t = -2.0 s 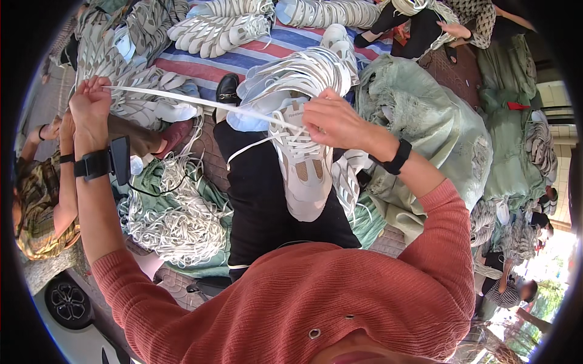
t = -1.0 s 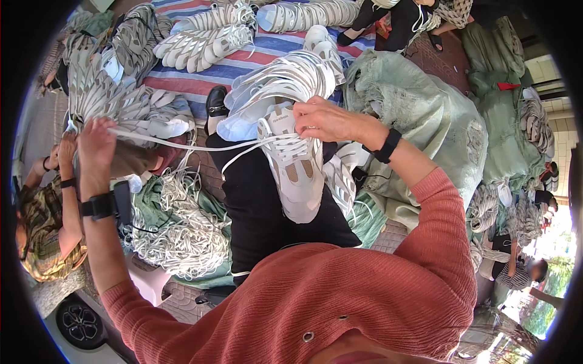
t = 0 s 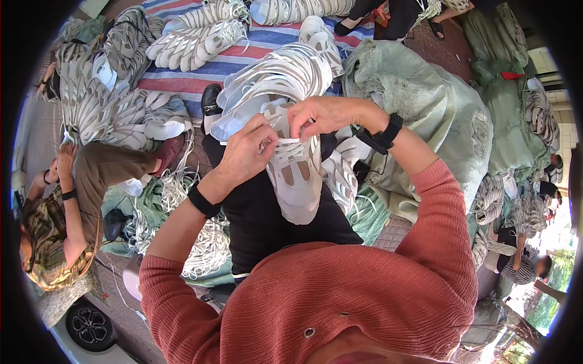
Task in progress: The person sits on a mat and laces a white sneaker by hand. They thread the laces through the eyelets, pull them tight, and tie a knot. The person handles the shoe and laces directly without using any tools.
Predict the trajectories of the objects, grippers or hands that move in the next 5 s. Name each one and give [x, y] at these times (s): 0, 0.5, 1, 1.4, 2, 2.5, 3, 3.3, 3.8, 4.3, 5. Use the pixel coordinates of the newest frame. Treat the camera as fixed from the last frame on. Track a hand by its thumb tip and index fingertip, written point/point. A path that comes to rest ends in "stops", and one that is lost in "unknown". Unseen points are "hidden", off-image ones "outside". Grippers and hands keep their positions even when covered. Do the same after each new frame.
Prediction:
white and beige sneaker upper: [294, 166] [295, 166] [292, 163] [290, 165] [290, 167] [289, 157] [278, 173] [302, 170] [295, 179] [297, 177] [296, 169]
flat white shoelace: [289, 147] [290, 146] [269, 137] [262, 133] [217, 129] [274, 140] [280, 147] [283, 152] [289, 160] [279, 144] [314, 140]
nested stack of white sneaker uppers: [276, 78] [276, 78] [276, 78] [276, 78] [276, 78] [276, 78] [283, 88] [287, 89] [282, 88] [286, 83] [286, 83]
left hand: [275, 143]/[274, 140] [274, 141]/[274, 134] [232, 137]/[225, 139] [204, 114]/[209, 123] [99, 147]/[105, 143] [212, 150]/[204, 140] [290, 144]/[265, 113] [324, 151]/[294, 108] [295, 184]/[267, 137] [129, 117]/[162, 105] [263, 155]/[253, 142]
right hand: [305, 139]/[296, 139] [306, 135]/[306, 129] [305, 129]/[299, 124] [296, 123]/[295, 121] [263, 148]/[260, 145] [294, 100]/[299, 95] [287, 103]/[291, 111] [334, 103]/[319, 111] [296, 126]/[299, 106] [287, 139]/[280, 130] [491, 89]/[486, 85]

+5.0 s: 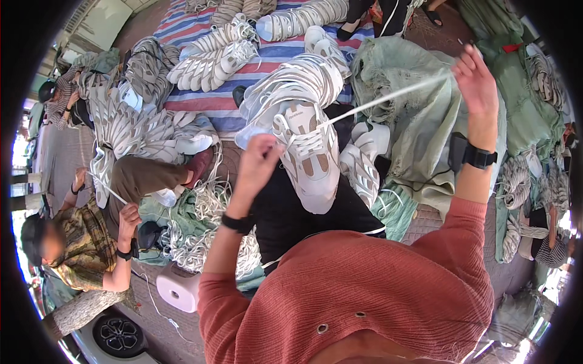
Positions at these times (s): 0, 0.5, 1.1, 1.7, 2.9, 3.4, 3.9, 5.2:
white and beige sneaker upper: [311, 158] [310, 155] [309, 164] [314, 170] [316, 168] [314, 161] [307, 159] [305, 160]
flat white shoelace: [321, 129] [296, 140] [269, 153] [302, 156] [304, 158] [308, 150] [302, 148] [313, 133]
left hand: [281, 150]/[272, 140] [203, 167]/[216, 168] [117, 258]/[116, 251] [291, 149]/[290, 149] [293, 148]/[291, 144] [295, 141]/[294, 138] [260, 141]/[264, 128] [281, 137]/[286, 126]
right hand: [473, 52]/[466, 49] [392, 89]/[383, 86] [301, 109]/[297, 102] [298, 121]/[299, 116] [298, 118]/[296, 111] [311, 135]/[307, 131] [326, 140]/[326, 144] [366, 112]/[368, 106]

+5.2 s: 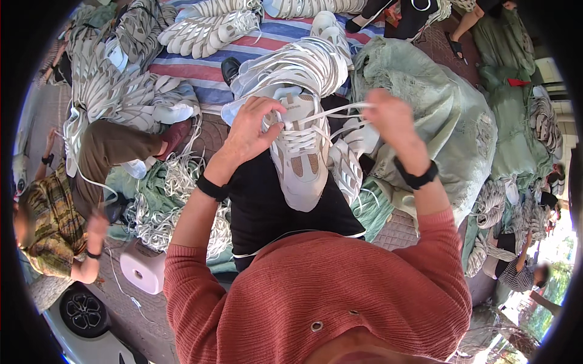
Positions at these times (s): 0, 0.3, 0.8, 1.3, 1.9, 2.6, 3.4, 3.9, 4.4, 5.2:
flat white shoelace: [310, 123] [319, 129] [298, 140] [302, 143] [298, 143] [309, 138] [308, 141] [306, 140] [302, 137] [299, 138]
left hand: [274, 121]/[283, 111] [279, 123]/[284, 115] [282, 129]/[280, 127] [292, 128]/[288, 121] [286, 138]/[286, 134] [307, 131]/[309, 119] [300, 158]/[309, 153] [301, 166]/[313, 161] [315, 172]/[324, 168] [277, 120]/[285, 110]
right hand: [369, 112]/[373, 106] [403, 107]/[405, 102] [305, 123]/[307, 116] [308, 124]/[306, 112] [304, 130]/[307, 128] [317, 119]/[319, 126] [312, 120]/[312, 117] [309, 122]/[309, 121] stops

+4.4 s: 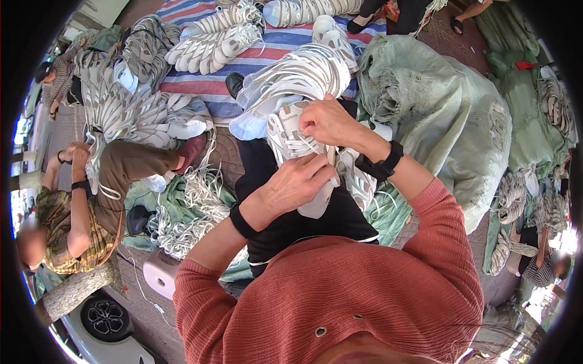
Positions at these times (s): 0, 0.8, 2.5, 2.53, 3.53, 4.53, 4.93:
white and beige sneaker upper: [305, 157] [309, 162] [321, 169] [320, 170] [310, 172] [306, 165] [306, 166]
flat white shoelace: [305, 146] [303, 147] [306, 154] [307, 156] [293, 143] [302, 144] [303, 148]
left hand: [319, 179]/[327, 175] [280, 130]/[286, 121] [286, 132]/[288, 130] [284, 133]/[287, 129] [122, 240]/[124, 234] [273, 140]/[272, 140] [280, 144]/[278, 144]
right hand: [310, 129]/[310, 132] [310, 129]/[310, 128] [302, 133]/[301, 128] [302, 134]/[300, 125] [371, 250]/[376, 239] [292, 127]/[291, 126] [294, 137]/[290, 134]

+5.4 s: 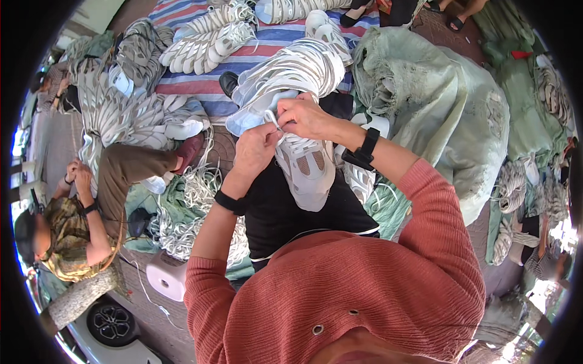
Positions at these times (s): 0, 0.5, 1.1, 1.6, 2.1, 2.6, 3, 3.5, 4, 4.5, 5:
flat white shoelace: [299, 144] [297, 130] [304, 128] [304, 128] [305, 130] [311, 128] [285, 135] [298, 139] [301, 141] [262, 115] [254, 117]
left hand: [279, 136]/[272, 136] [261, 134]/[260, 129] [288, 123]/[287, 114] [281, 131]/[278, 128] [175, 149]/[189, 150] [291, 123]/[287, 118] [155, 177]/[155, 177] [288, 118]/[288, 112] [294, 125]/[300, 118] [120, 91]/[119, 91] [75, 132]/[81, 120]
right hand: [287, 132]/[284, 130] [354, 51]/[343, 52] [355, 107]/[352, 127] [365, 96]/[363, 103] [460, 114]/[457, 110] [336, 106]/[328, 107] [322, 113]/[320, 118] [314, 124]/[314, 129] [309, 127]/[309, 126] [313, 119]/[304, 116] [288, 132]/[283, 125]

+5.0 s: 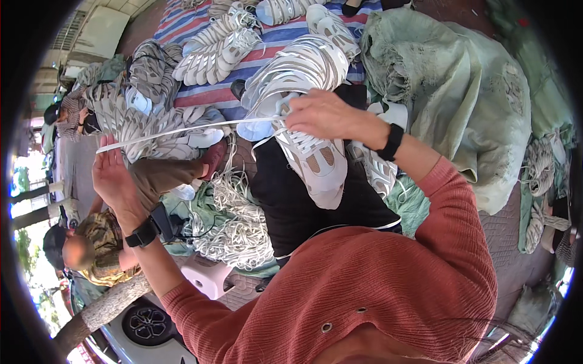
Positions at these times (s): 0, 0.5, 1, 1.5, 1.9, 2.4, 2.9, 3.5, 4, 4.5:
flat white shoelace: [264, 120] [281, 152] [315, 122] [307, 134] [307, 137] [307, 137] [302, 137] [320, 124] [307, 129] [291, 134]
left hand: [97, 156]/[101, 146] [179, 197]/[179, 196] [252, 144]/[255, 144] [239, 170]/[239, 169] [279, 135]/[277, 135] [282, 135]/[279, 136] [281, 152]/[277, 142] [280, 127]/[279, 123] [285, 106]/[286, 107] [203, 180]/[198, 179]
right hand: [296, 132]/[290, 126] [307, 135]/[309, 141] [453, 69]/[446, 64] [307, 83]/[303, 85] [299, 121]/[292, 124] [301, 126]/[292, 127] [297, 111]/[291, 112] [382, 53]/[381, 64] [326, 99]/[328, 111] [326, 106]/[323, 112]

